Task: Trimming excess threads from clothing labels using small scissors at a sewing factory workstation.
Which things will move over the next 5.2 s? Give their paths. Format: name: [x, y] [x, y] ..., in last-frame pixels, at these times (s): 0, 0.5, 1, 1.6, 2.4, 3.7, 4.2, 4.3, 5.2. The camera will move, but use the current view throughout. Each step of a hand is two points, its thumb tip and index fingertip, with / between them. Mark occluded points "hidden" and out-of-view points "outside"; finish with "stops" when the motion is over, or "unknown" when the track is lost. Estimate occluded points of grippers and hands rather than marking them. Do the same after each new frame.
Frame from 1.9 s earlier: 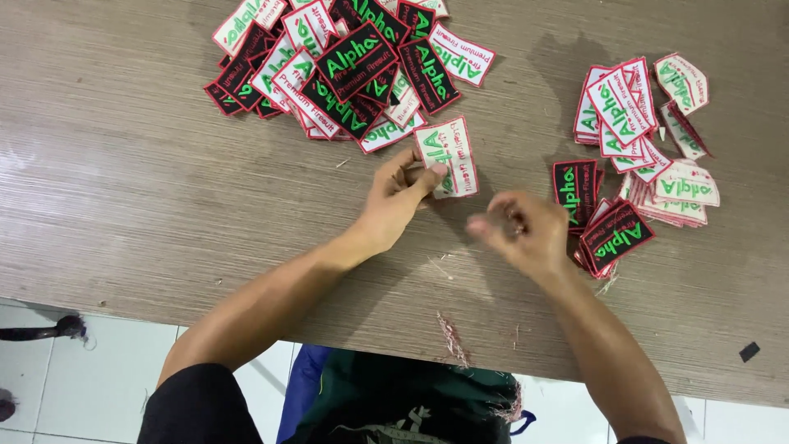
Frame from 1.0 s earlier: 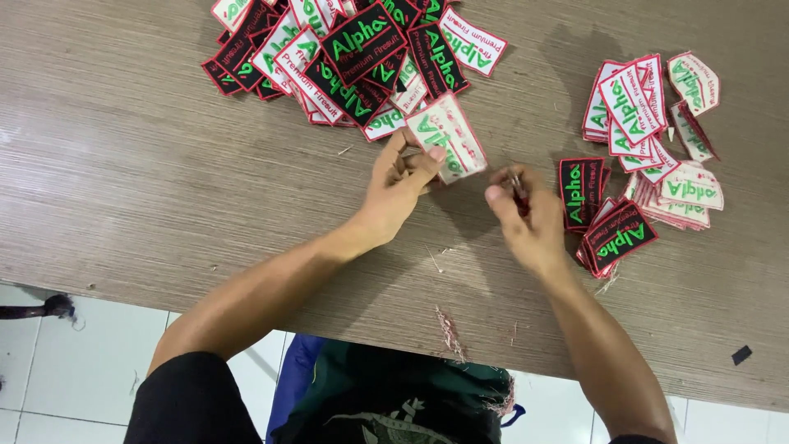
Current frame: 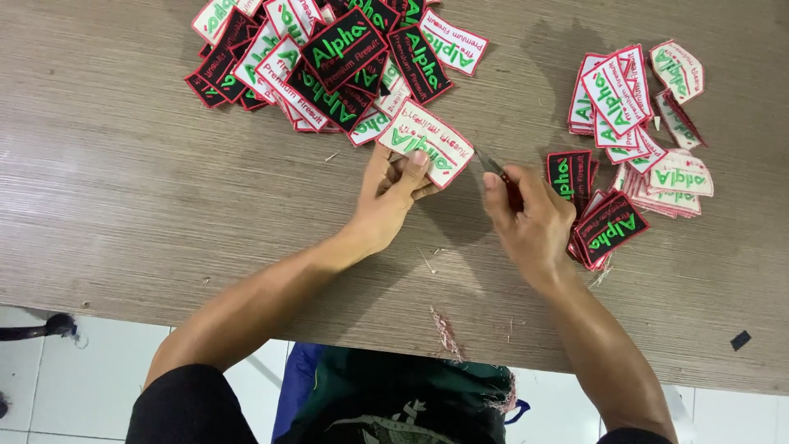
red-handled thread snips: [503, 181] [488, 194] [489, 196] [509, 187] [557, 173] [499, 185] [503, 190] [505, 188] [499, 201]
black Alpha label with white backing: [427, 143] [430, 148] [430, 147] [436, 154] [450, 169] [463, 202] [464, 206] [467, 206] [455, 202]
left hand: [423, 154]/[414, 131] [443, 173]/[421, 136] [446, 174]/[429, 144] [447, 181]/[434, 156] [455, 197]/[446, 161] [448, 180]/[461, 171] [454, 189]/[466, 177] [451, 182]/[464, 173] [448, 174]/[455, 151]
right hand: [492, 175]/[502, 174] [471, 192]/[490, 188] [476, 195]/[495, 190] [493, 189]/[509, 188] [540, 152]/[515, 169] [478, 184]/[507, 176] [482, 183]/[502, 180] [487, 183]/[505, 179] [481, 203]/[505, 191]

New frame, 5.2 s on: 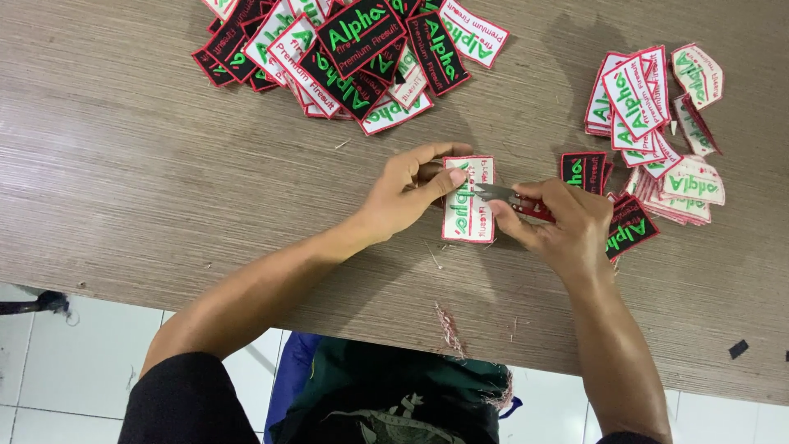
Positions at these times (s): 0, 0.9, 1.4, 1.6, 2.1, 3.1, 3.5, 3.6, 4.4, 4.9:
red-handled thread snips: [513, 200] [516, 193] [518, 191] [518, 191] [523, 193] [517, 185] [531, 178] [522, 183] [484, 226] [527, 192]
black Alpha label with white backing: [469, 199] [476, 202] [479, 204] [475, 201] [473, 195] [465, 155] [475, 165] [481, 178] [481, 172] [470, 177]
left hand: [463, 169]/[471, 146] [473, 180]/[479, 171] [470, 176]/[478, 171] [478, 188]/[481, 167] [484, 215]/[476, 142] [453, 147]/[455, 153] [463, 162]/[466, 162] [473, 174]/[474, 166] [467, 170]/[474, 179] [469, 168]/[469, 179]
right hand: [495, 201]/[520, 190] [500, 188]/[522, 185] [493, 192]/[497, 183] [475, 190]/[485, 196] [477, 197]/[493, 200] [479, 190]/[490, 179] [481, 176]/[491, 164] [488, 177]/[492, 178] [477, 227]/[473, 189] [499, 181]/[502, 189]

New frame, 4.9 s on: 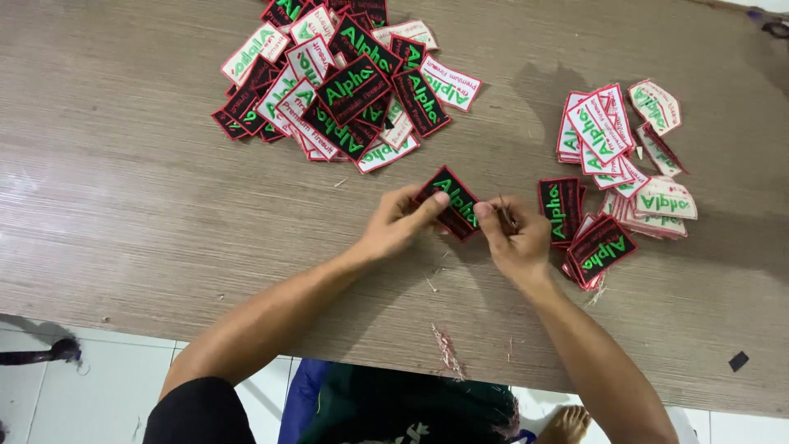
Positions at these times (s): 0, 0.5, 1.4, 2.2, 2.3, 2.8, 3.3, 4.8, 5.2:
red-handled thread snips: [507, 216] [518, 201] [544, 182] [496, 131] [501, 154] [618, 142] [598, 150] hidden hidden
black Alpha label with white backing: [451, 203] [463, 188] [505, 147] [397, 133] stops
white Alpha label with red border: [599, 127] [599, 127] [599, 127] [599, 127] [599, 127] [599, 127] [554, 141] [460, 242] [461, 246]
left hand: [451, 196]/[453, 206] [389, 148]/[416, 148] [478, 284]/[482, 240] [427, 200]/[420, 189] [410, 181]/[405, 165] [415, 181]/[402, 142] [461, 219]/[451, 163] [463, 210]/[456, 236] [465, 215]/[453, 236]
right hand: [481, 207]/[485, 215] [489, 193]/[490, 203] [516, 179]/[512, 180] [475, 135]/[468, 131] [474, 153]/[483, 178] [600, 141]/[622, 134] [571, 153]/[576, 152] [499, 202]/[490, 218] [486, 208]/[482, 224]

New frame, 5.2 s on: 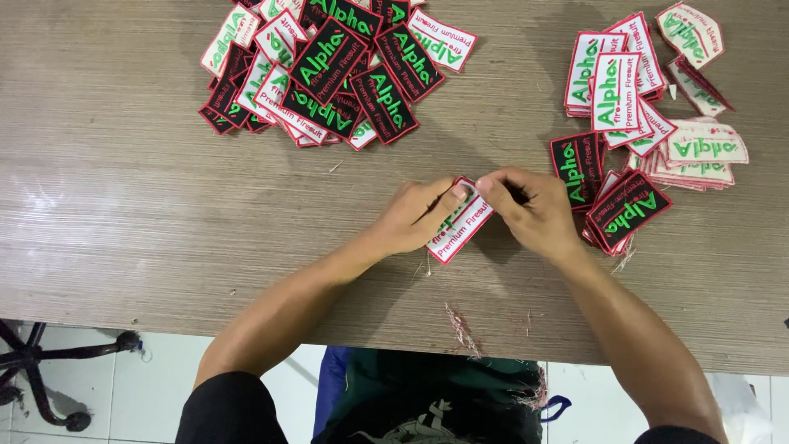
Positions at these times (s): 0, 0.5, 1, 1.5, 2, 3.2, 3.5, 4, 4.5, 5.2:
red-handled thread snips: hidden [512, 182] [527, 164] [525, 182] [541, 176] hidden hidden hidden [517, 189] [529, 175]
white Alpha label with red border: [460, 221] [458, 208] [464, 162] [476, 175] [491, 168] [463, 210] [462, 207] [457, 197] [464, 199] [433, 175]
left hand: [460, 187]/[450, 211] [463, 192]/[456, 212] [457, 183]/[464, 182] [474, 208]/[470, 198] [458, 189]/[461, 135] [461, 197]/[455, 207] [462, 193]/[453, 204] [452, 182]/[453, 189] [457, 195]/[464, 170] [424, 159]/[426, 131]
right hand: [484, 176]/[481, 194] [480, 176]/[484, 186] [495, 155]/[497, 191] [493, 169]/[500, 188] [505, 157]/[512, 186] [487, 182]/[483, 202] [502, 172]/[496, 201] [506, 182]/[510, 191] [501, 190]/[524, 185] [502, 178]/[531, 176]

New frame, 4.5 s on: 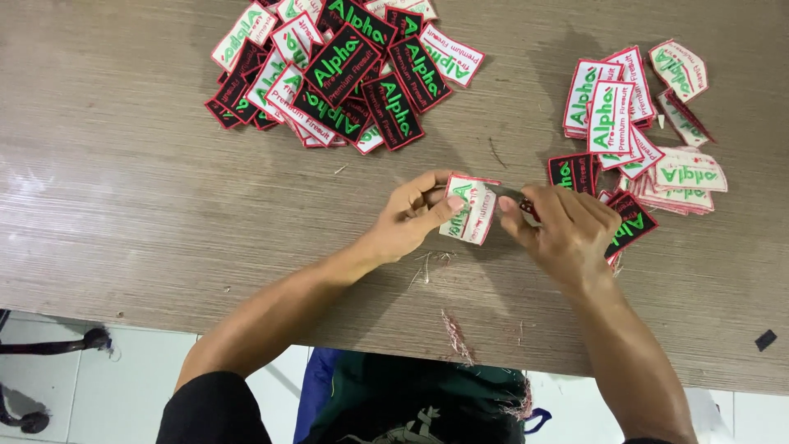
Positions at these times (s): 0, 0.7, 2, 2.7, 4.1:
red-handled thread snips: [520, 201] [530, 188] [552, 180] [577, 173] [486, 191]
white Alpha label with red border: [470, 207] [443, 182] [468, 197] [486, 182] [476, 173]
left hand: [462, 204]/[469, 180] [433, 167]/[435, 140] [444, 189]/[454, 184] [463, 206]/[464, 185] [457, 189]/[455, 178]
right hand: [505, 201]/[527, 197] [504, 190]/[530, 190] [498, 179]/[514, 174] [526, 167]/[537, 166] [471, 195]/[492, 179]

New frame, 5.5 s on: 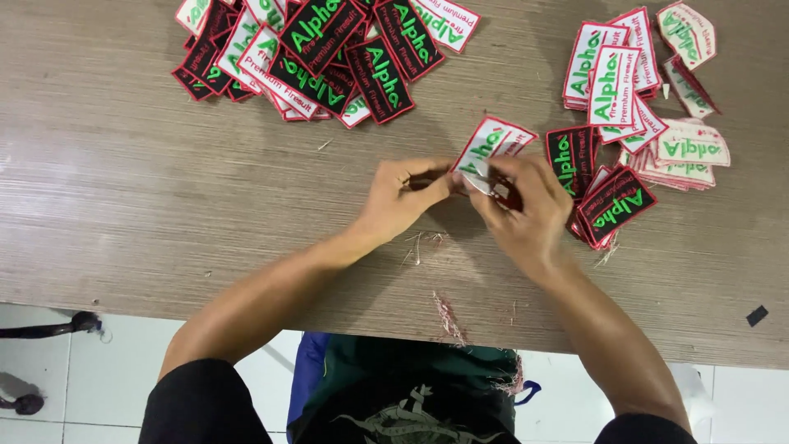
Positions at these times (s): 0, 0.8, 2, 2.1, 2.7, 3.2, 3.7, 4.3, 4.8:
red-handled thread snips: [496, 187] [531, 161] [559, 155] [553, 161] [560, 155] [492, 162] stops
white Alpha label with red border: [491, 155] [479, 149] [480, 156] [475, 162] [475, 154] [469, 129] stops
left hand: [465, 180]/[467, 168] [453, 170]/[457, 159] [455, 163]/[458, 159] [458, 172]/[459, 160] [454, 178]/[451, 169] [446, 160]/[441, 144] [445, 156]/[440, 133] stops
right hand: [471, 174]/[492, 162] [508, 155]/[530, 143] [514, 151]/[545, 155] [502, 154]/[533, 164] [496, 149]/[532, 168] [481, 163]/[493, 152] [475, 160]/[498, 144] [477, 157]/[494, 146] [471, 164]/[501, 153]

